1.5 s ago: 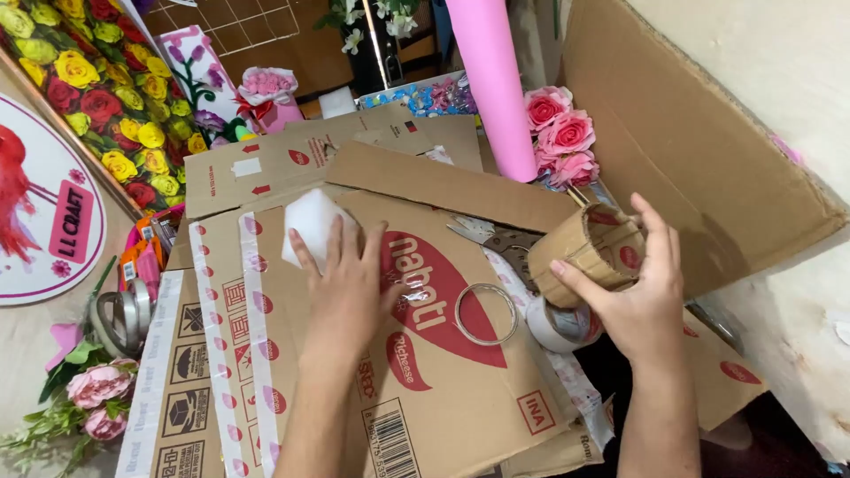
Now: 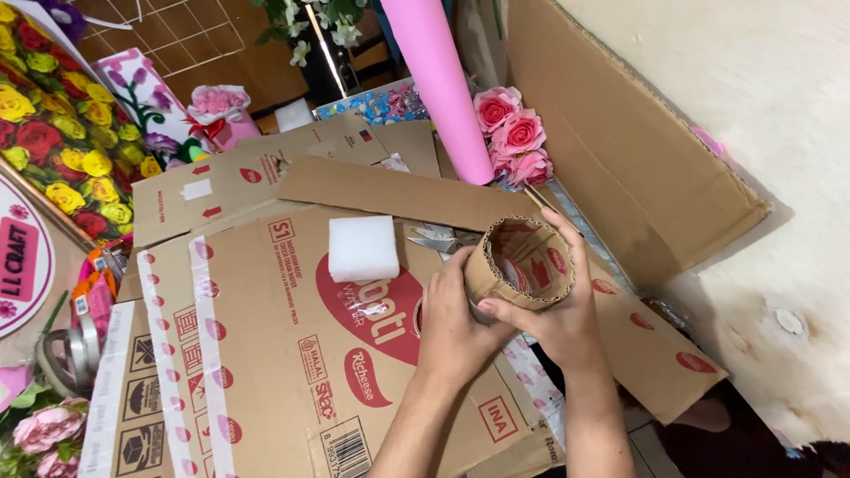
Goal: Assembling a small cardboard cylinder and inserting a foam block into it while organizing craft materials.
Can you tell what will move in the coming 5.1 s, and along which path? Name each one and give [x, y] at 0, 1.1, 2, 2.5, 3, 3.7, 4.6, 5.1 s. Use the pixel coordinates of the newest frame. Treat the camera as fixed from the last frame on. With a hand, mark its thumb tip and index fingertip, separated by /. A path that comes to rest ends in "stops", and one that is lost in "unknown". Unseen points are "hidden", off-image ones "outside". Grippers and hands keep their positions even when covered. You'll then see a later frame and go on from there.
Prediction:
short cardboard cylinder: [519, 267] [470, 297] [503, 250] [478, 251] [472, 259] [493, 253] [455, 258] [444, 262]
wide white tape roll: [483, 308] [444, 304] [436, 306] [413, 306] [375, 297] [259, 290] [97, 288] [106, 271]
left hand: [514, 322]/[474, 249] [441, 330]/[415, 269] [476, 332]/[420, 273] [453, 324]/[387, 268] [413, 306]/[349, 268] [315, 297]/[230, 271] [121, 288]/[56, 277] [129, 304]/[97, 253]
right hand: [484, 309]/[550, 209] [424, 342]/[457, 260] [512, 279]/[448, 258] [513, 261]/[442, 246] [509, 259]/[454, 240] [447, 265]/[513, 225] [431, 290]/[472, 241] [413, 297]/[457, 248]

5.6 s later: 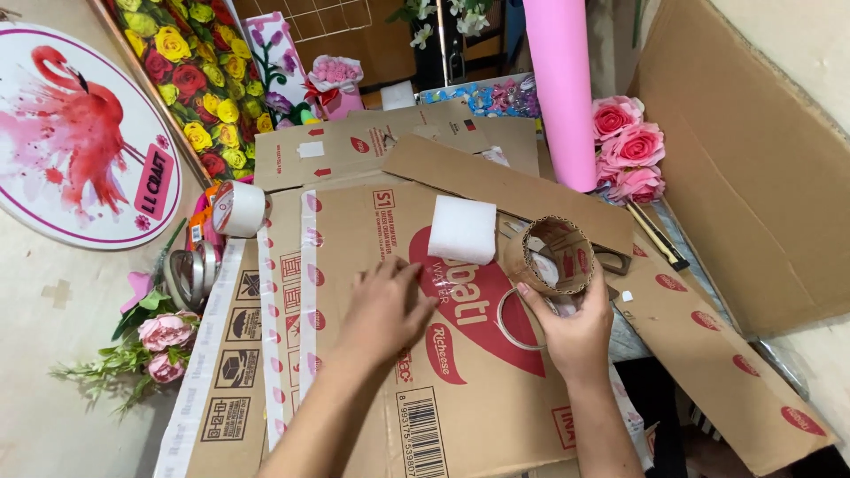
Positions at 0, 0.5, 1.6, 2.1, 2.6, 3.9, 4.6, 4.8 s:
left hand: [432, 304]/[422, 270] [459, 297]/[460, 284] [464, 292]/[465, 282] [473, 300]/[463, 289] [470, 291]/[465, 287] [479, 295]/[466, 290] [479, 303]/[465, 292] [472, 299]/[463, 288]
right hand: [512, 285]/[567, 245] [510, 285]/[565, 246] [514, 286]/[555, 250] [505, 289]/[558, 248] [508, 290]/[548, 252] [508, 290]/[554, 251] stops

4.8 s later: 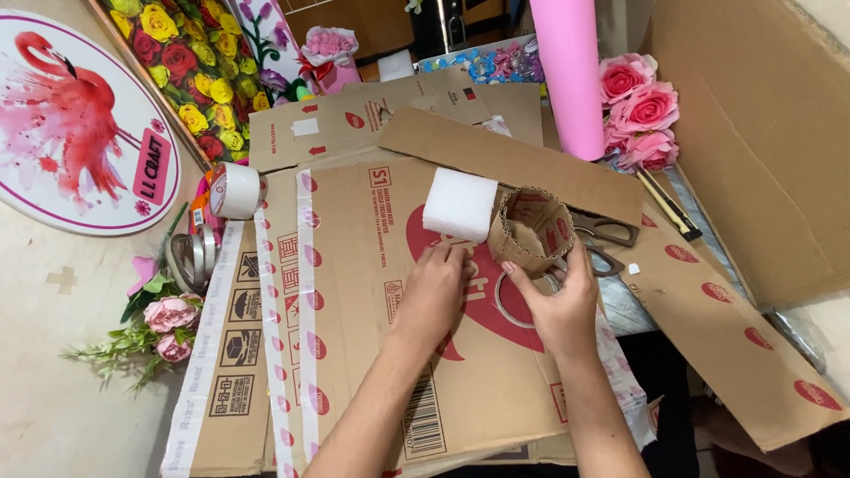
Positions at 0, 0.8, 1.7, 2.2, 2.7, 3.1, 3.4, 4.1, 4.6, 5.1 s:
short cardboard cylinder: [531, 231] [531, 229] [515, 222] [507, 172] [348, 144] [350, 162] [357, 151] [372, 145] [373, 148] [371, 154]
yellow and green plush toy: hidden hidden hidden hidden [293, 86] [293, 86] [293, 86] [304, 89] [293, 65] [222, 17]
left hand: [471, 275]/[461, 264] [449, 254]/[440, 251] [457, 268]/[448, 260] [332, 191]/[325, 184] [345, 185]/[312, 163] [323, 183]/[318, 151] [306, 87]/[297, 84] [332, 103]/[323, 106] [300, 69]/[255, 35] outside
right hand: [507, 264]/[558, 222] [502, 263]/[555, 221] [490, 252]/[547, 214] [487, 212]/[538, 158] [344, 174]/[374, 114] [346, 189]/[379, 146] [346, 179]/[393, 134] [357, 165]/[392, 136] [359, 172]/[389, 142] [355, 181]/[397, 141]

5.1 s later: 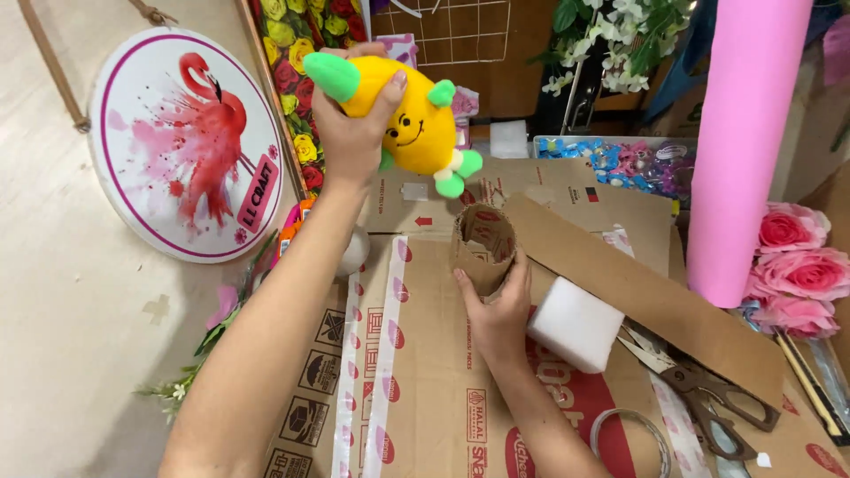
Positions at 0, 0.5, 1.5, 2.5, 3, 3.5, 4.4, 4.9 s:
short cardboard cylinder: [483, 248] outside outside outside outside outside outside outside
yellow and green plush toy: [405, 117] [528, 321] [731, 415] [633, 412] [659, 430] [681, 445] [642, 405] [606, 395]
left hand: [400, 77]/[370, 60] [520, 221]/[489, 191] [736, 473]/[669, 302] [719, 421]/[634, 365] [686, 413]/[667, 404] [694, 430]/[642, 362] [692, 432]/[640, 382] [637, 413]/[610, 359]
right hand: [460, 273]/[513, 240] [529, 412]/[595, 307] [645, 450]/[704, 391] outside outside [769, 460]/[823, 426] [777, 463]/[796, 436] outside/[792, 419]

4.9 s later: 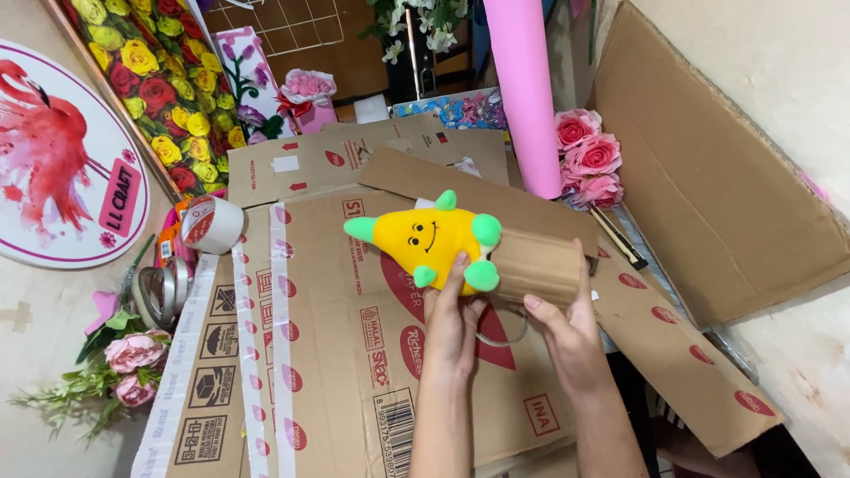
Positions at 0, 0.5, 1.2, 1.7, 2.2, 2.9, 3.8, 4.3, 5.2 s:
short cardboard cylinder: [538, 268] [498, 266] [520, 258] [618, 224] [620, 237] stops
white foam block: [425, 203] [425, 203] [425, 203] [425, 203] [425, 203] [389, 210] [381, 211] stops
yellow and green plush toy: [428, 244] [398, 225] [372, 174] [318, 159] [301, 165] stops
long cardboard strip with red handling symbols: [481, 197] [481, 197] [481, 197] [481, 197] [457, 182] [448, 138] [513, 100] [513, 257] [475, 412]
left hand: [462, 259]/[453, 238] [412, 236]/[406, 218] [387, 199]/[360, 170] [307, 181]/[293, 135] [425, 215]/[391, 190] [406, 238]/[354, 191] [458, 266]/[467, 234] [433, 303]/[434, 257] [444, 351]/[439, 333]
right hand: [532, 299]/[573, 239] [520, 285]/[514, 277] [540, 279]/[572, 259] [603, 269]/[660, 239] [483, 236]/[502, 190] [506, 166]/[509, 163] [561, 214]/[561, 185] [585, 175]/[596, 156] [503, 274]/[502, 249]

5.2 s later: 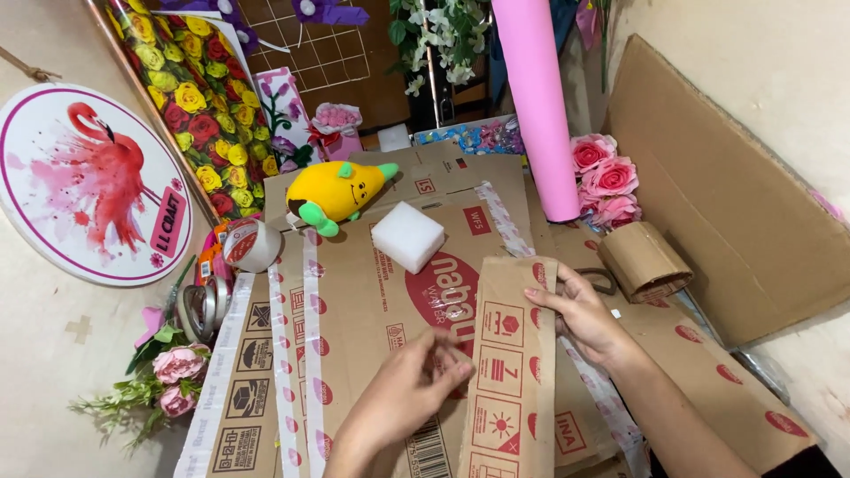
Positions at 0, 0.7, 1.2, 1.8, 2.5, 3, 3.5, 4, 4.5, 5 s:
long cardboard strip with red handling symbols: [509, 418] [476, 419] [464, 419] [452, 422] [448, 426] [444, 434] [439, 436] [441, 435] stops
left hand: [472, 368]/[465, 351] [463, 290]/[460, 279] [446, 288]/[451, 277] [438, 291]/[444, 282] [436, 292]/[441, 282] [433, 293]/[439, 277] [430, 291]/[440, 280] [431, 292]/[440, 280] [436, 281]/[442, 271] [441, 294]/[441, 274]
right hand: [526, 294]/[524, 269] [487, 292]/[482, 261] [468, 287]/[460, 279] [458, 294]/[451, 279] [451, 290]/[449, 277] [449, 289]/[447, 276] [451, 284]/[446, 279] [453, 277]/[448, 281] [451, 290]/[447, 280] [449, 295]/[445, 281]

